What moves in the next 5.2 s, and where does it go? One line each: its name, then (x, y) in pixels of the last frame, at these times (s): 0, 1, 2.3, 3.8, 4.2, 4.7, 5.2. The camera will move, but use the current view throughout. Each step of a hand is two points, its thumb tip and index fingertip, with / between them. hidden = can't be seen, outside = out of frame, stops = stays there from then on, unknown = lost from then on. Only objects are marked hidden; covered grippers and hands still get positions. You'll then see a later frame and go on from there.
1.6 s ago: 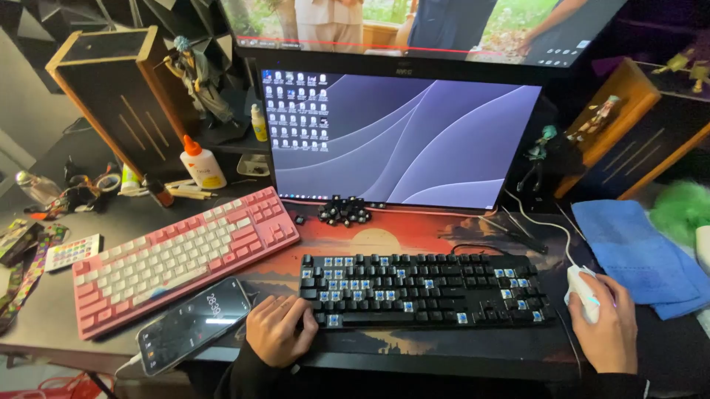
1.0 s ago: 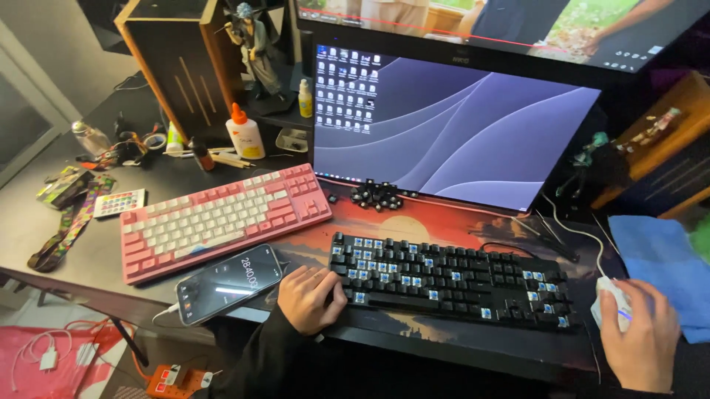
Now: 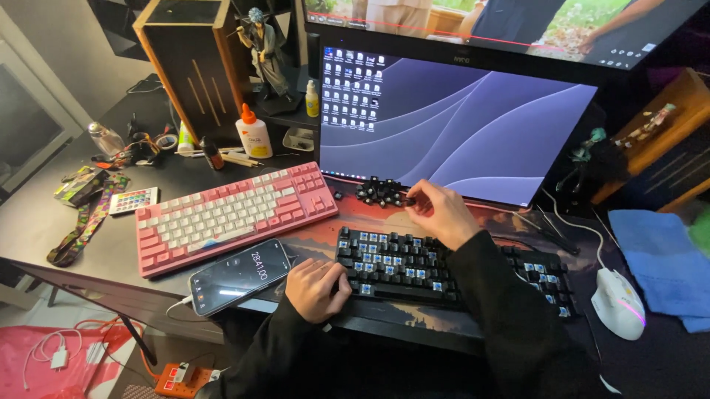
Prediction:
black keycap: (410, 202) (420, 234) (410, 239) (400, 246) (504, 271) (545, 276) (547, 280)
left hand: (345, 273)/(340, 281) (346, 273)/(344, 279) (351, 261)/(348, 269) (355, 269)/(352, 248) stops
right hand: (407, 212)/(408, 199) (422, 239)/(419, 230) (411, 248)/(410, 237) (400, 251)/(402, 243) (507, 282)/(505, 266) (549, 283)/(545, 273) (554, 288)/(543, 279)

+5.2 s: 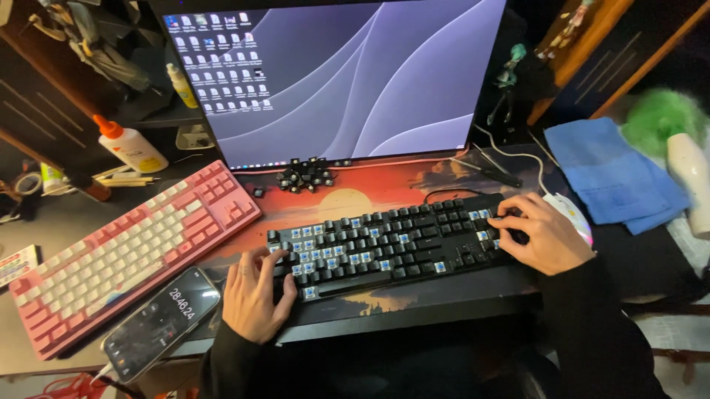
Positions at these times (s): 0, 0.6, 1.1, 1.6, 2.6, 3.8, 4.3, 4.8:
white computer mouse: (571, 218) (563, 222) (562, 212) (554, 214) (554, 215) (562, 226) stops
black keycap: hidden hidden hidden hidden hidden (309, 182) (308, 199) (316, 244)
right hand: (502, 229)/(490, 223) (547, 222)/(566, 185) (553, 218)/(552, 196) (545, 222)/(545, 199) (543, 218)/(550, 194) (313, 187)/(308, 181) (312, 205)/(309, 197) (321, 252)/(317, 243)

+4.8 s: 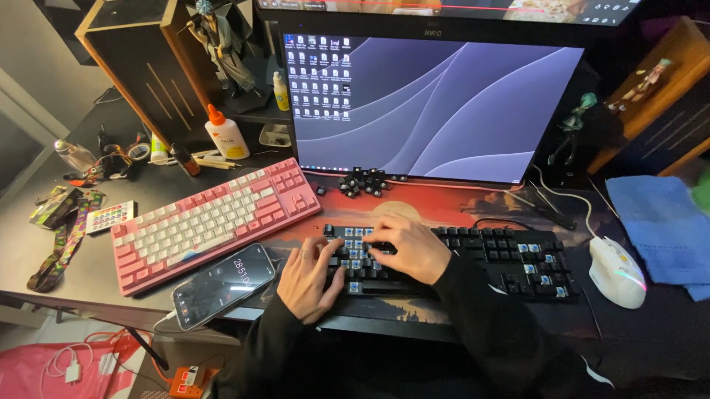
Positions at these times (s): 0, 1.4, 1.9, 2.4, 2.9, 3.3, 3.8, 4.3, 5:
black keycap: hidden hidden hidden hidden hidden (343, 188) (341, 187) (383, 222) (368, 255)
left hand: (342, 269)/(342, 241) (353, 275)/(361, 246) (349, 275)/(364, 248) (351, 278)/(365, 251) (349, 279)/(364, 251) (349, 280)/(364, 251) (349, 281)/(362, 253) (356, 278)/(363, 250) (348, 268)/(355, 247)
right hand: (372, 251)/(369, 243) (368, 255)/(365, 246) (373, 239)/(363, 227) (392, 199)/(383, 193) (362, 198)/(357, 189) (342, 197)/(344, 186) (350, 189)/(337, 175) (383, 233)/(381, 216) (372, 264)/(368, 253)

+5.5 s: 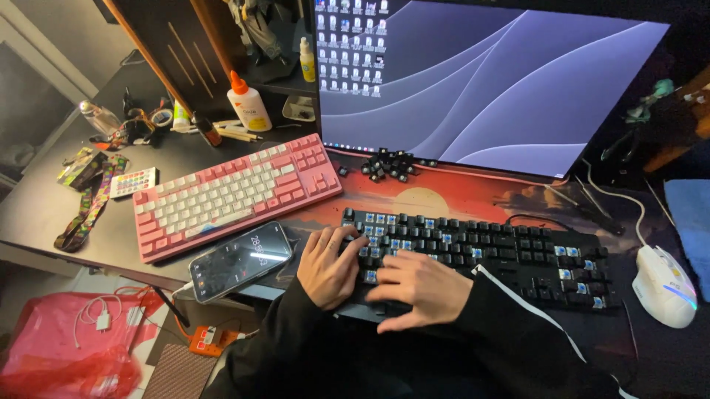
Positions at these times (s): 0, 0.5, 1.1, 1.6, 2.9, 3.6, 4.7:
black keycap: (388, 253) (389, 263) (403, 233) (398, 241) (392, 240) (393, 242) hidden
left hand: (352, 256)/(363, 239) (354, 255)/(364, 240) (357, 254)/(366, 243) (356, 255)/(369, 240) (372, 267)/(386, 241) (372, 266)/(386, 242) (381, 268)/(389, 239)
right hand: (378, 332)/(372, 299) (391, 274)/(385, 262) (403, 244)/(398, 221) (397, 245)/(396, 236) (394, 248)/(399, 248) (396, 250)/(405, 254) (393, 173)/(388, 179)

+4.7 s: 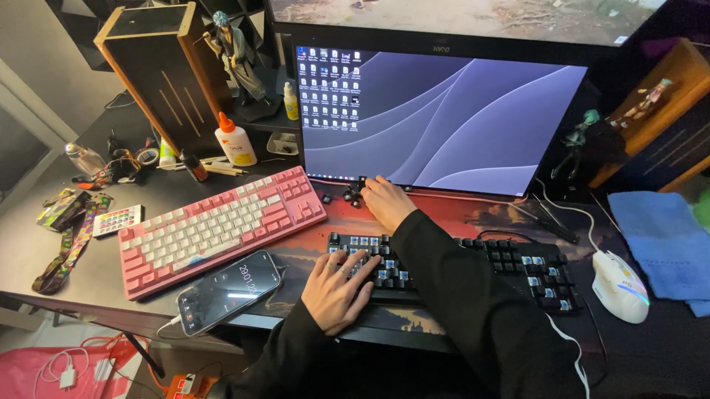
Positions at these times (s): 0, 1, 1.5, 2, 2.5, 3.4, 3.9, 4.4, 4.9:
black keycap: hidden (405, 211) (507, 204) (546, 239) (538, 248) (531, 254) (524, 257) stops
left hand: (372, 285)/(378, 256) (367, 278)/(374, 257) (363, 278)/(366, 260) (362, 279)/(367, 262) (362, 279)/(367, 263) (362, 278)/(366, 266) stops
right hand: (376, 198)/(371, 203) (401, 224)/(403, 209) (505, 215)/(508, 201) (546, 250)/(540, 246) (540, 260)/(533, 247) (536, 262)/(527, 253) (527, 261)/(526, 259) (439, 193)/(453, 209) (374, 203)/(378, 193)

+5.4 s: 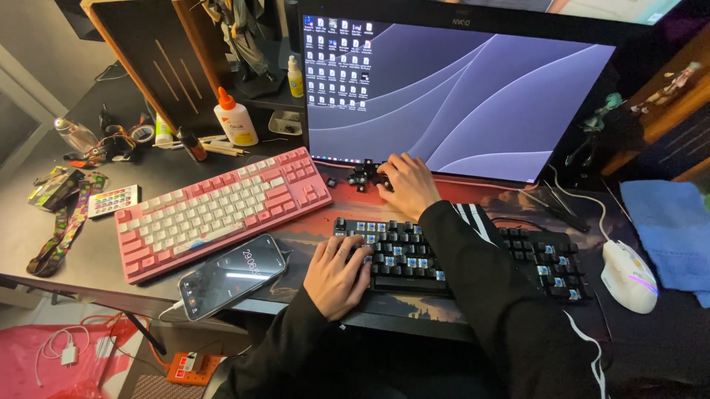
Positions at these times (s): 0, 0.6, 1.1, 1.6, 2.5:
black keycap: hidden hidden (373, 186) (380, 190) (369, 252)
left hand: (369, 263)/(370, 253) (368, 263)/(370, 253) (368, 261)/(371, 252) (365, 257)/(371, 244) (369, 258)/(364, 239)
right hand: (380, 184)/(383, 175) (378, 189)/(380, 181) (374, 185)/(376, 185) (384, 195)/(381, 188) (377, 259)/(365, 229)

